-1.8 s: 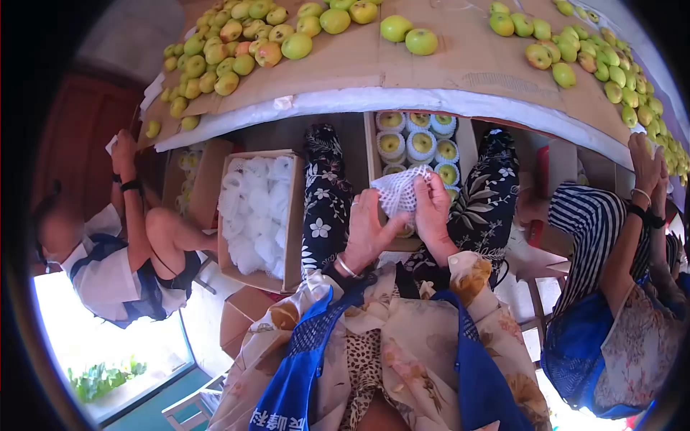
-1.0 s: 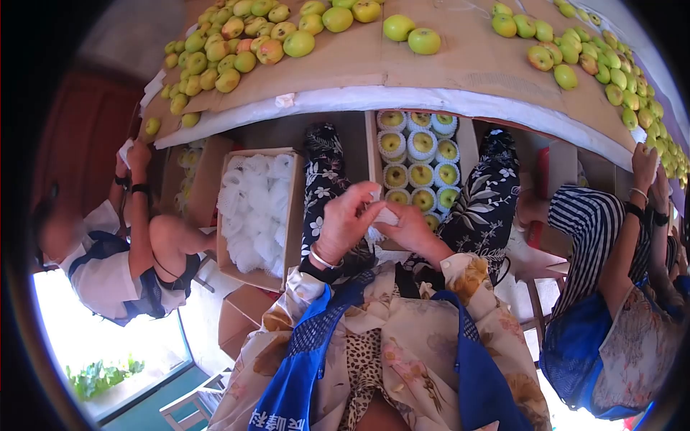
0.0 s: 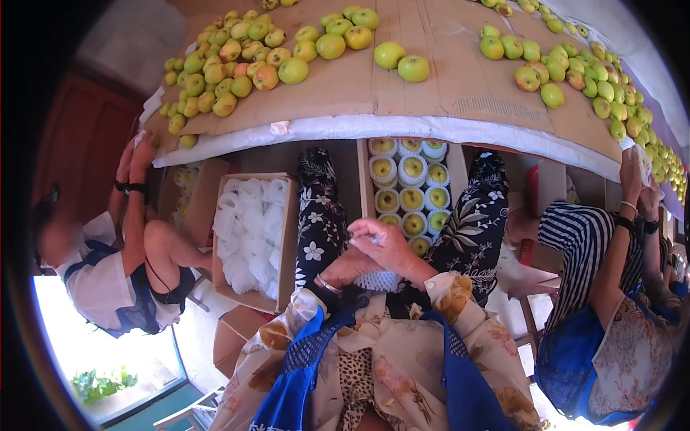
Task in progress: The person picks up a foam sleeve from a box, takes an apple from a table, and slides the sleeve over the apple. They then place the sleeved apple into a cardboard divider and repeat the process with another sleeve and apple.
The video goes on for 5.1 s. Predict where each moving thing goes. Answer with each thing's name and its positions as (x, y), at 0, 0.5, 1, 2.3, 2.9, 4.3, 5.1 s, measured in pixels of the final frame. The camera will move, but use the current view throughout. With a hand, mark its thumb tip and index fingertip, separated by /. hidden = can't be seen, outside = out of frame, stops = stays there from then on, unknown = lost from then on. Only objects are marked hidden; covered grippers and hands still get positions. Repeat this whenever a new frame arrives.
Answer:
white foam net sleeve: (376, 275) (381, 236) (370, 221) (345, 206) (366, 226) (357, 214) (369, 187)
green apple: (389, 55) (389, 55) (389, 55) (399, 152) (404, 214) (379, 227) (378, 203)
left hand: (390, 267)/(392, 243) (394, 257)/(398, 239) (389, 230)/(388, 219) (338, 220)/(336, 213) (354, 241)/(346, 217) (358, 220)/(356, 215) (384, 219)/(360, 198)
right hand: (355, 245)/(352, 222) (377, 192)/(374, 183) (345, 172)/(339, 167) (395, 175)/(407, 131) (419, 212)/(398, 203) (376, 247)/(389, 210) (381, 215)/(391, 184)

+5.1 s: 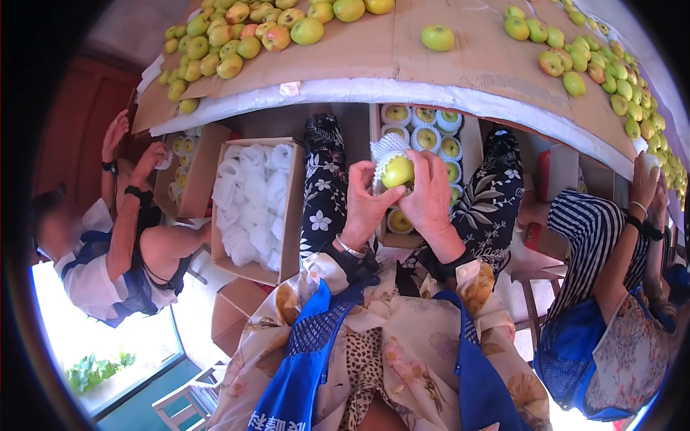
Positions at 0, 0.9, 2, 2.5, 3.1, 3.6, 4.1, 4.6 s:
white foam net sleeve: (388, 154) (379, 167) (396, 171) (393, 181) (401, 189) (385, 212) (364, 200) (379, 200)
green apple: (397, 172) (372, 186) (396, 180) (394, 185) (398, 186) (382, 207) (362, 200) (372, 197)
left hand: (402, 189)/(377, 166) (383, 193)/(364, 168) (377, 197)/(379, 185) (391, 211)/(398, 205) (363, 188)/(358, 170) (365, 176)/(387, 179) (339, 175)/(358, 173) (348, 175)/(370, 170)
right hand: (399, 185)/(413, 152) (397, 196)/(401, 191) (395, 197)/(409, 169) (394, 196)/(403, 172) (403, 191)/(408, 171) (384, 212)/(391, 188) (387, 216)/(391, 192) (379, 214)/(389, 176)

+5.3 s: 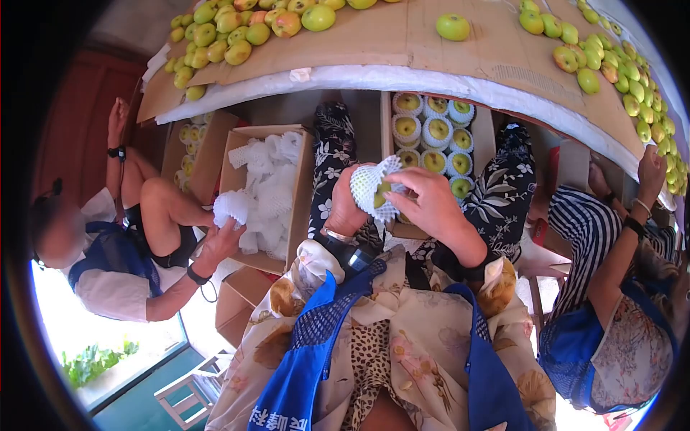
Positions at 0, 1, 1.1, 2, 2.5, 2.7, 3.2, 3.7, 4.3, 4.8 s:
white foam net sleeve: (375, 189) (392, 193) (393, 193) (393, 192) (390, 181) (391, 183) (385, 186) (382, 192) (374, 184) (373, 185)
green apple: (373, 190) (389, 193) (390, 193) (388, 192) (382, 184) (384, 186) (386, 187) (384, 187) (374, 180) (377, 178)
left hand: (356, 165)/(375, 165) (368, 165)/(394, 165) (372, 165)/(397, 167) (368, 166)/(393, 163) (359, 165)/(374, 163) (369, 169)/(376, 164) (376, 174)/(386, 167) (361, 168)/(387, 157) (353, 164)/(371, 165) (348, 165)/(373, 157)
right hand: (389, 203)/(392, 179) (380, 215)/(382, 169) (381, 216)/(380, 171) (375, 219)/(384, 166) (401, 190)/(399, 178) (398, 194)/(400, 167) (386, 200)/(392, 167) (409, 190)/(404, 180) (387, 202)/(393, 189) (382, 209)/(409, 156)

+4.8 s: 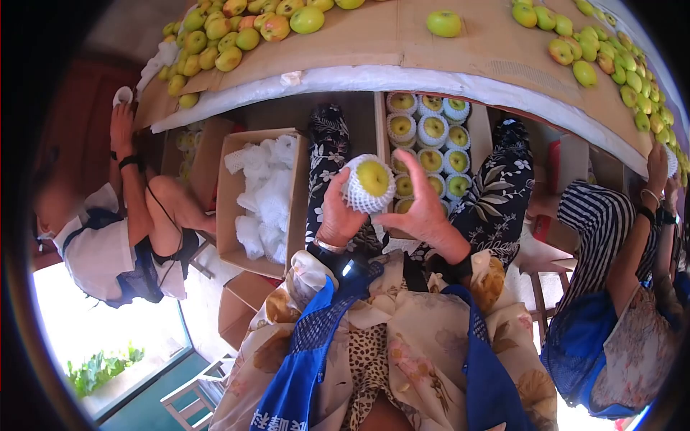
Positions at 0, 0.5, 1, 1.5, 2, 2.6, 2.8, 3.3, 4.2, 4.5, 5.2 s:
white foam net sleeve: (367, 186) (388, 181) (379, 181) (384, 189) (381, 188) (378, 177) (383, 180) (381, 193) (415, 157) (466, 138) (459, 132)
green apple: (371, 180) (391, 180) (384, 186) (390, 192) (384, 191) (378, 177) (384, 180) (379, 193) (416, 155) (467, 136) (459, 129)
left hand: (341, 168)/(366, 158) (346, 165)/(370, 160) (390, 191)/(380, 164) (396, 205)/(385, 159) (388, 196)/(382, 161) (376, 180)/(372, 162) (352, 163)/(372, 160) (368, 172)/(377, 174) (370, 149)/(368, 147) (342, 165)/(346, 159) (349, 174)/(351, 167)
right hand: (376, 212)/(402, 156) (380, 203)/(404, 143) (399, 176)/(393, 159) (408, 167)/(387, 165) (402, 167)/(386, 164) (386, 183)/(381, 175) (393, 182)/(387, 174) (379, 196)/(379, 186) (417, 156)/(416, 153) (470, 135)/(468, 143) (460, 129)/(460, 132)

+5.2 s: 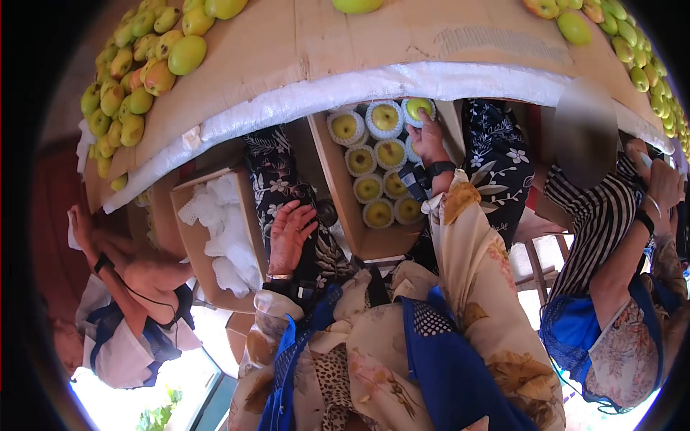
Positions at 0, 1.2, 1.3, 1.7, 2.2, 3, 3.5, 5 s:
white foam net sleeve: hidden hidden hidden hidden hidden (330, 280) (351, 239) (363, 258)
left hand: (295, 214)/(297, 202) (226, 232)/(223, 229) (229, 231)/(227, 228) (229, 230)/(228, 227) (212, 239)/(213, 236) (318, 262)/(314, 243) (312, 240)/(316, 234) (354, 264)/(351, 242)
right hand: (419, 107)/(420, 109) (455, 190)/(461, 174) (492, 193)/(500, 179) (493, 190)/(499, 181) (491, 188)/(499, 181) (336, 278)/(332, 269) (369, 214)/(371, 206) (358, 238)/(350, 218)

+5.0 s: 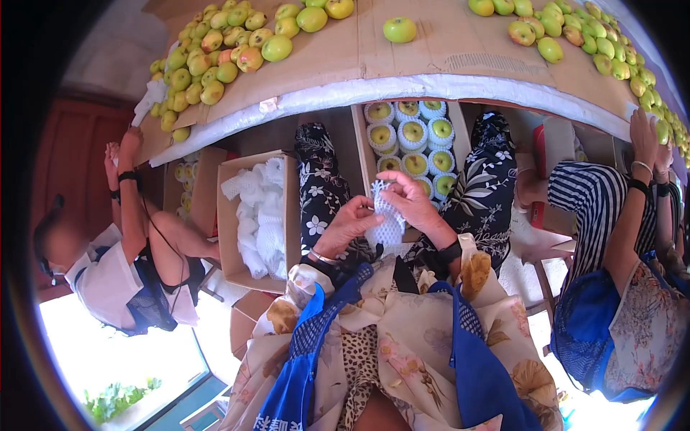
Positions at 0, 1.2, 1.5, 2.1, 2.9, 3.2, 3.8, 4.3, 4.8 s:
white foam net sleeve: (386, 214) (351, 186) (355, 206) (369, 205) (362, 193) (334, 182) (312, 193) (315, 195) (321, 196)
green apple: (400, 30) (400, 30) (400, 30) (400, 30) (400, 30) (400, 30) (398, 33) (399, 39) (355, 50)
left hand: (378, 217)/(377, 204) (361, 195)/(355, 179) (347, 189)/(329, 167) (353, 187)/(342, 178) (335, 183)/(346, 191) (296, 182)/(306, 191) (309, 208)/(291, 194) (294, 201)/(295, 197) (293, 193)/(299, 200)
right hand: (384, 193)/(380, 178) (373, 201)/(370, 191) (370, 224)/(363, 214) (380, 188)/(382, 180) (357, 168)/(366, 166) (365, 127)/(371, 122) (392, 43)/(410, 23) (393, 52)/(408, 27) (356, 64)/(365, 37)

